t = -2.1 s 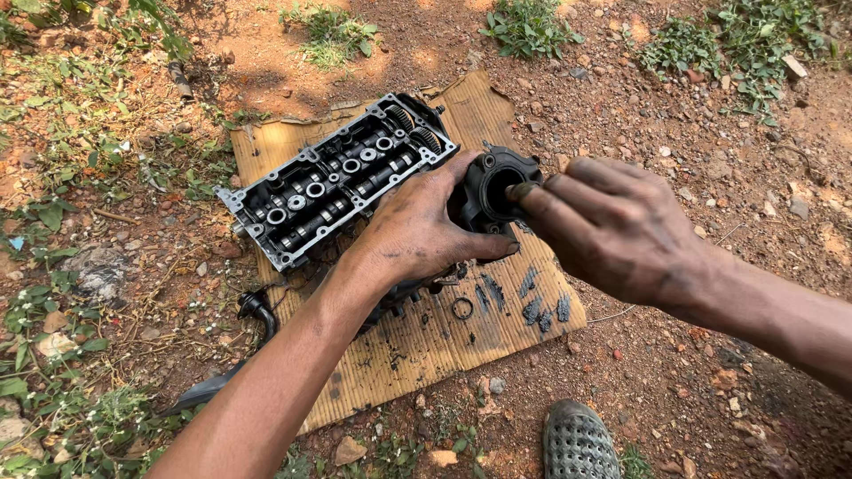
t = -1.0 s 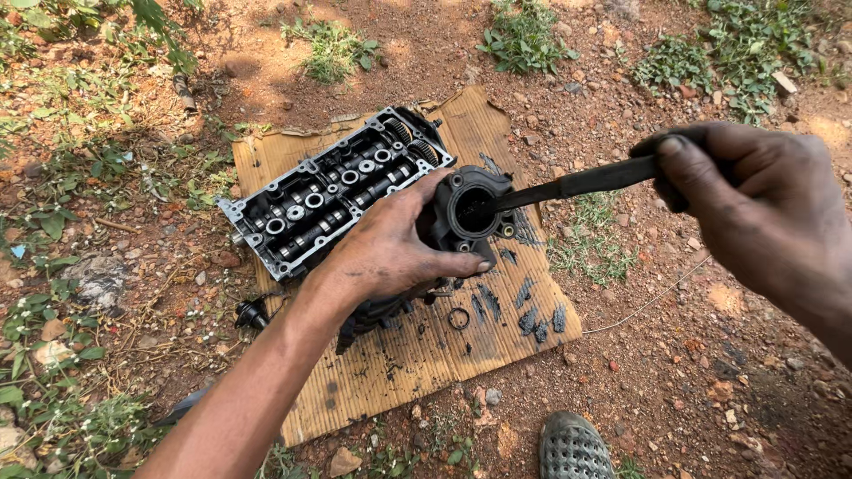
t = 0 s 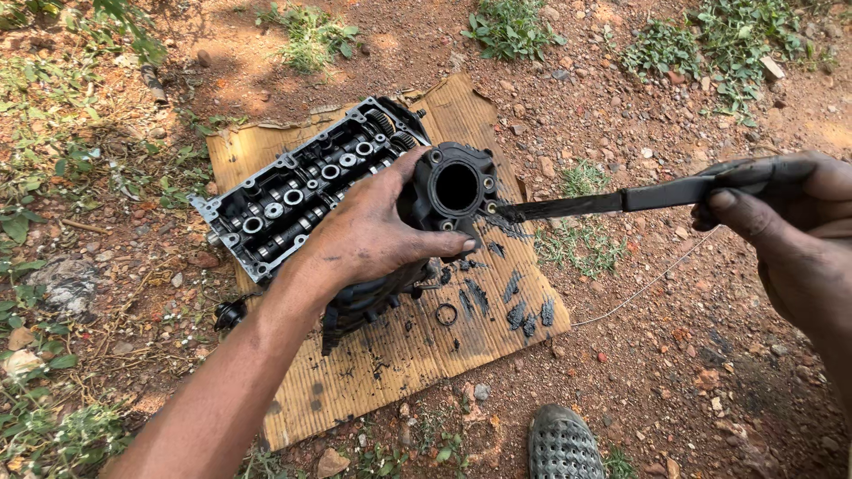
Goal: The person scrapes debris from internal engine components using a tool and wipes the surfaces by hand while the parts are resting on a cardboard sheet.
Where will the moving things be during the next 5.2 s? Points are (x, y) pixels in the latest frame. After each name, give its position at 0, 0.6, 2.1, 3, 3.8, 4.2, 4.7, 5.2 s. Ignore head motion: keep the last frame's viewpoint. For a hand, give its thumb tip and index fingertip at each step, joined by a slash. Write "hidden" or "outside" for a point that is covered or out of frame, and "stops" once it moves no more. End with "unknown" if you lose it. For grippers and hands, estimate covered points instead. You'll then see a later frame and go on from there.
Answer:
black plastic intake manifold: (413, 216) (397, 225) (417, 193) (446, 204) (429, 190) (429, 192) (434, 200) (423, 193)
black-handled scraping knife: (646, 198) (549, 264) (485, 146) (521, 177) (496, 136) (492, 160) hidden hidden
left hand: (466, 256)/(436, 159) (449, 253)/(438, 160) (463, 236)/(442, 154) (477, 252)/(473, 171) (471, 239)/(457, 151) (473, 239)/(458, 152) (473, 250)/(463, 167) (463, 244)/(450, 164)
right hand: (725, 196)/(727, 184) (585, 283)/(574, 271) (582, 140)/(529, 126) (552, 164)/(557, 176) (529, 159)/(491, 127) (538, 178)/(495, 148) (496, 183)/(500, 185) (500, 207)/(470, 174)

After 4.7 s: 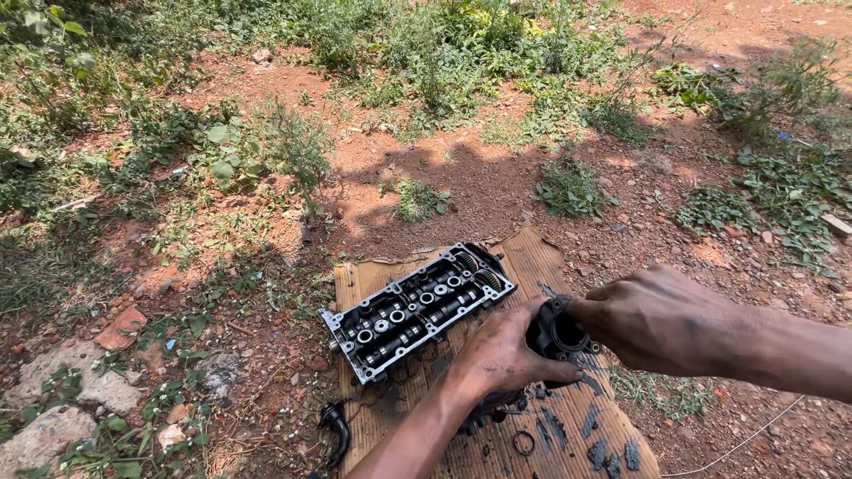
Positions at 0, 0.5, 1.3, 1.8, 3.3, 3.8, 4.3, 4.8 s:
black plastic intake manifold: (541, 341) (531, 335) (536, 343) (529, 334) (524, 344) (507, 346) (537, 333) (519, 344)
left hand: (577, 383)/(561, 315) (568, 377)/(551, 313) (570, 389)/(557, 321) (564, 373)/(549, 307) (560, 390)/(543, 310) (547, 385)/(537, 302) (570, 377)/(563, 309) (562, 383)/(541, 310)
right hand: (590, 329)/(593, 330) (596, 348)/(569, 322) (575, 348)/(576, 339) (578, 341)/(571, 323) (617, 297)/(619, 306) (630, 280)/(620, 295) (589, 321)/(585, 312) (577, 329)/(581, 335)

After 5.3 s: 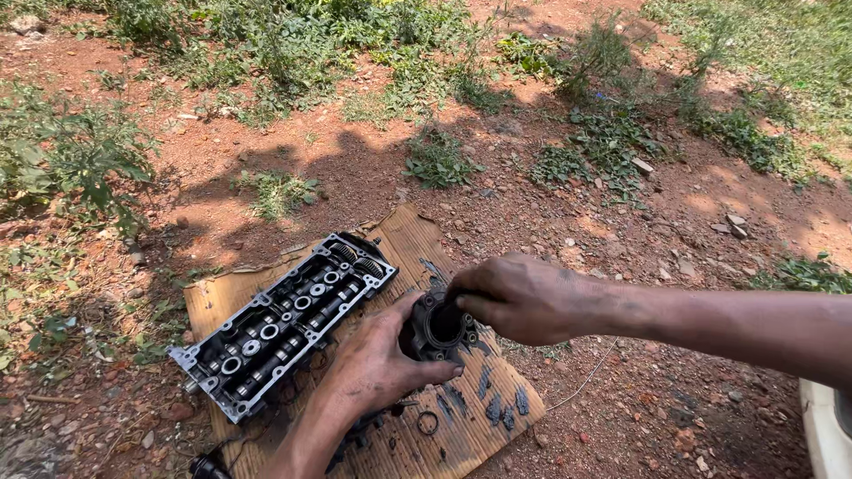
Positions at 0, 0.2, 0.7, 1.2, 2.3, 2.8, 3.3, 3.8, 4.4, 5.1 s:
black plastic intake manifold: (415, 342) (419, 339) (410, 334) (393, 342) (445, 345) (442, 338) (437, 337) (430, 336) (384, 358) (381, 354)
black-handled scraping knife: (453, 303) (457, 304) (467, 306) (552, 293) (492, 318) (486, 318) (481, 320) (475, 311) (567, 303) (512, 350)
left hand: (455, 378)/(436, 313) (458, 378)/(438, 313) (446, 376)/(427, 300) (437, 375)/(416, 292) (475, 382)/(464, 313) (473, 373)/(459, 305) (469, 381)/(454, 303) (462, 377)/(450, 301) (427, 384)/(403, 297) (427, 382)/(407, 298)
right hand: (459, 304)/(459, 310) (462, 326)/(460, 332) (520, 292)/(474, 304) (625, 301)/(597, 306) (550, 322)/(499, 316) (545, 316)/(499, 310) (539, 303)/(487, 308) (538, 286)/(485, 300) (626, 295)/(611, 272) (535, 352)/(540, 354)

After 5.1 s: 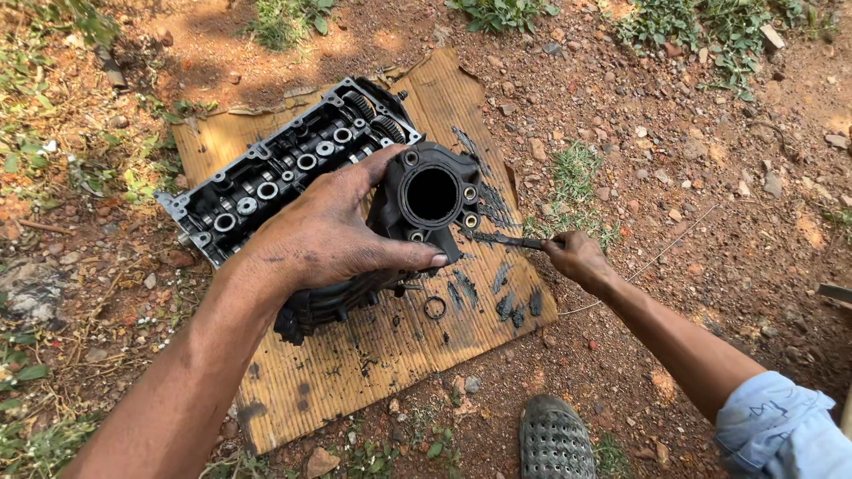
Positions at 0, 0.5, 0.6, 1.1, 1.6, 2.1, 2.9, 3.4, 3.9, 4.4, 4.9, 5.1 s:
black plastic intake manifold: (383, 226) (418, 219) (426, 221) (457, 212) (470, 216) (476, 214) (457, 219) (458, 219) (453, 213) (455, 216) (446, 214) (446, 216)
black-handled scraping knife: (523, 242) (643, 180) (576, 196) (500, 183) (518, 185) (538, 187) (503, 184) (493, 195) hidden hidden hidden hidden
left hand: (438, 268)/(423, 161) (468, 266)/(453, 155) (478, 264)/(458, 154) (497, 270)/(488, 174) (505, 271)/(497, 170) (509, 264)/(500, 191) (498, 278)/(490, 180) (496, 276)/(486, 172) (488, 274)/(479, 173) (489, 280)/(484, 178) (480, 277)/(474, 182) (476, 276)/(473, 181)
right hand: (548, 247)/(551, 251) (698, 184)/(676, 145) (649, 223)/(620, 197) (548, 180)/(568, 185) (536, 202)/(548, 208) (561, 173)/(548, 190) (526, 206)/(532, 199) (525, 203)/(505, 198) (518, 204)/(494, 200) (510, 212)/(510, 209) (500, 214)/(511, 214) (515, 216)/(496, 201)

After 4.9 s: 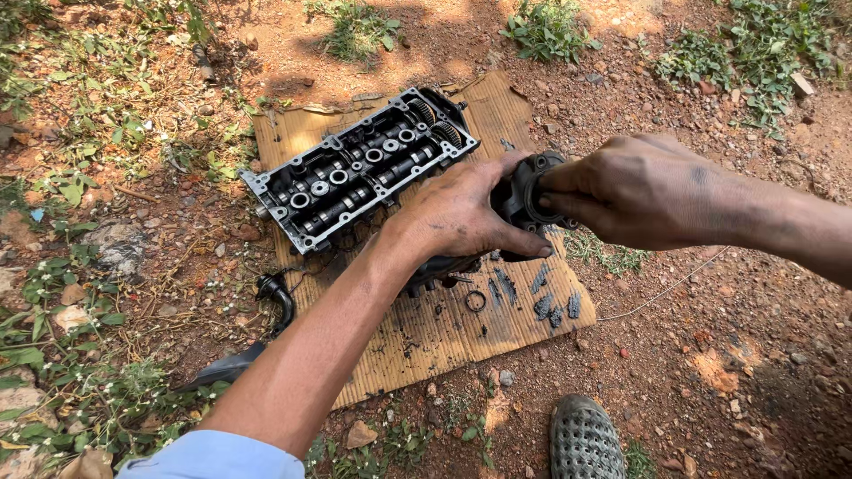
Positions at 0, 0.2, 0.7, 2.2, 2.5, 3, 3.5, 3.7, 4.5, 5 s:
black plastic intake manifold: (507, 204) (508, 205) (508, 199) (404, 230) (423, 227) (419, 208) (445, 196) (439, 191) (416, 207) (379, 221)
black-handled scraping knife: hidden hidden hidden (711, 154) (592, 200) (537, 203) (524, 186) (511, 202) (458, 305) (525, 266)
left hand: (538, 262)/(534, 178) (534, 261)/(532, 177) (535, 254)/(540, 172) (465, 216)/(450, 124) (467, 227)/(448, 130) (458, 233)/(447, 150) (500, 203)/(474, 124) (495, 204)/(469, 124) (473, 179)/(452, 84) (427, 170)/(348, 90)
right hand: (558, 207)/(564, 211) (570, 212)/(552, 198) (586, 198)/(559, 188) (818, 129)/(768, 136) (612, 216)/(603, 216) (556, 214)/(556, 232) (543, 203)/(527, 185) (536, 221)/(525, 208) (497, 334)/(486, 327) (557, 291)/(543, 281)

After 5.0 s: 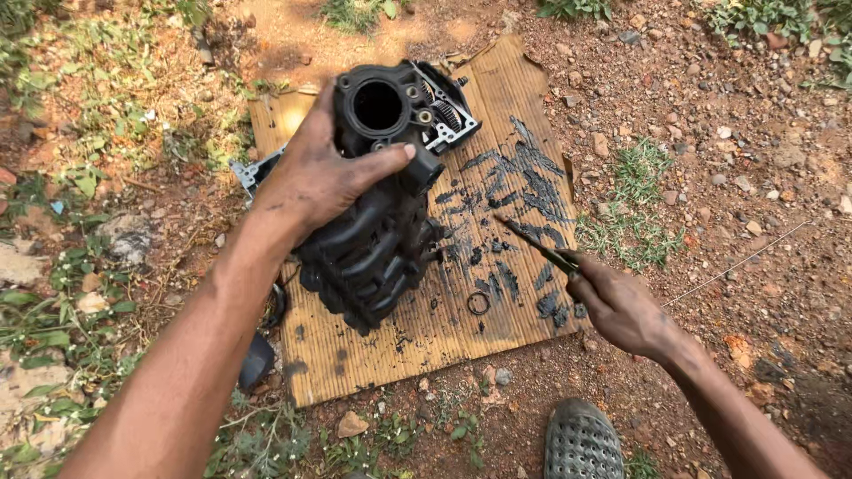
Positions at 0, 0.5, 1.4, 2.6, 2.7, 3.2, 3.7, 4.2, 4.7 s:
black plastic intake manifold: (370, 213) (352, 235) (336, 236) (382, 216) (378, 211) (360, 195) (375, 194) (384, 192) (382, 184)
black-handled scraping knife: (546, 251) (458, 264) (425, 173) (502, 249) (510, 253) (491, 244) (550, 235) (522, 216) (580, 267)
left hand: (418, 158)/(335, 70) (330, 179)/(276, 140) (286, 211)/(235, 177) (359, 179)/(327, 140) (341, 176)/(310, 140) (326, 173)/(299, 134) (347, 166)/(317, 119) (369, 159)/(339, 117) (356, 159)/(330, 116)
right hand: (578, 281)/(566, 268) (478, 285)/(465, 260) (478, 161)/(441, 163) (527, 264)/(504, 253) (538, 272)/(516, 257) (534, 285)/(509, 255) (584, 257)/(566, 237) (557, 235)/(535, 231) (610, 286)/(590, 273)

